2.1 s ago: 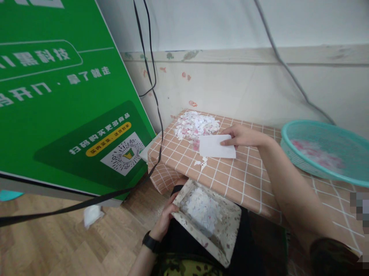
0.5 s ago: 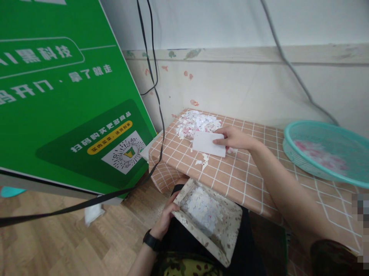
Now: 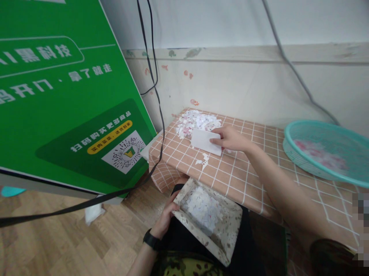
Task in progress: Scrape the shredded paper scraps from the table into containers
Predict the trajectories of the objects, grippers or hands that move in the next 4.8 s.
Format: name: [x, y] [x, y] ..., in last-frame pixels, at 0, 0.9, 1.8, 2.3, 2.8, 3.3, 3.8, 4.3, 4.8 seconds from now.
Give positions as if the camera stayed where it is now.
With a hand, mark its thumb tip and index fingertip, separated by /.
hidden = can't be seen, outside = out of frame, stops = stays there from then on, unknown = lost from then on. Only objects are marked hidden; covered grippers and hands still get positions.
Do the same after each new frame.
white plastic scraper card: [206, 142] [222, 146] [219, 148] [215, 158] [224, 166] [221, 178] [228, 179] [218, 181] [214, 179]
rectangular lined wicker tray: [208, 219] [207, 219] [202, 213] [199, 209] [196, 208] [194, 209] [194, 209] [191, 208] [190, 204]
small clump of white paper scraps: [203, 160] [203, 160] [203, 160] [203, 160] [203, 160] [200, 168] [189, 175] stops
right hand: [214, 141]/[213, 142] [227, 144]/[218, 141] [228, 148]/[220, 146] [226, 158]/[220, 157] [236, 176]/[229, 168] [235, 187]/[227, 180] [240, 192]/[233, 182] [231, 195]/[225, 185] [226, 192]/[222, 180]

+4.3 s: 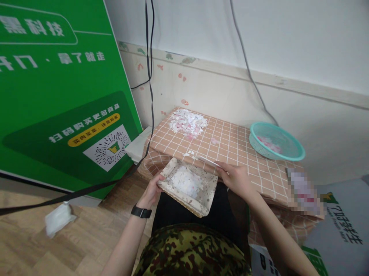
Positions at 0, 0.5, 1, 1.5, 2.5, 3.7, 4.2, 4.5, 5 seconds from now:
white plastic scraper card: [210, 161] [207, 159] [202, 153] [195, 162] [182, 153] [335, 162] [223, 145] [184, 145] [206, 147]
rectangular lined wicker tray: [188, 186] [187, 184] [183, 181] [182, 181] [190, 190] [197, 194] stops
left hand: [165, 177]/[168, 175] [164, 176]/[168, 172] [162, 175]/[165, 171] [162, 175]/[165, 170] [169, 180]/[172, 179] [178, 186]/[180, 182] [177, 186]/[180, 178] stops
right hand: [220, 169]/[215, 164] [217, 166]/[212, 160] [209, 160]/[205, 156] [204, 171]/[197, 165] [193, 163]/[186, 156] [327, 174]/[330, 174] [230, 149]/[227, 147] [189, 146]/[186, 149] [210, 148]/[207, 148]

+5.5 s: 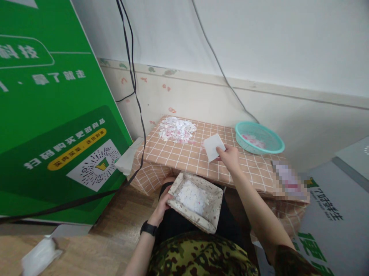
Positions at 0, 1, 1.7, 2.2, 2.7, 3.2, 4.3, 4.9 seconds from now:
white plastic scraper card: [198, 150] [203, 147] [206, 147] [202, 142] [204, 142] [206, 143] [207, 144] [212, 142]

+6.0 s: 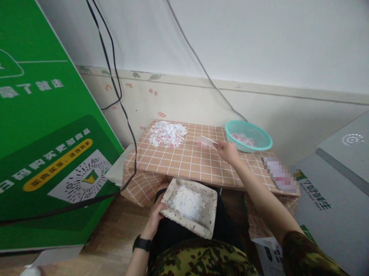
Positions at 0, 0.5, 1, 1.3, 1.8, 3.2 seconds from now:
white plastic scraper card: [210, 141] [207, 145] [205, 145] [207, 147] [207, 145] [199, 150]
right hand: [216, 144]/[213, 142] [216, 149]/[212, 145] [214, 149]/[210, 145] [216, 151]/[212, 146] [217, 149]/[212, 145] [205, 149]/[204, 146]

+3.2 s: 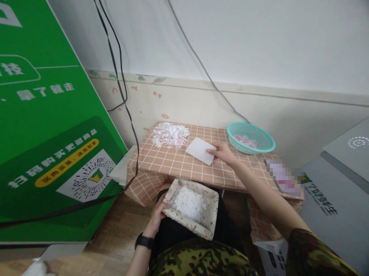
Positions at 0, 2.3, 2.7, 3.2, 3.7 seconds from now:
white plastic scraper card: [201, 151] [186, 142] [184, 141] [189, 141] [193, 142]
right hand: [207, 151]/[206, 147] [191, 139]/[187, 137] [189, 140]/[186, 138] [194, 138]/[191, 136] [197, 139]/[195, 138]

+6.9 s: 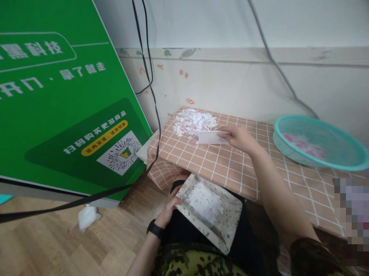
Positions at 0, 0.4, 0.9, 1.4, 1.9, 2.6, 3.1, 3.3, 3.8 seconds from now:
right hand: [222, 134]/[216, 132] [218, 134]/[212, 132] [228, 131]/[223, 129] [226, 131]/[221, 129] [227, 131]/[222, 129] [226, 130]/[221, 128] [227, 130]/[222, 129] stops

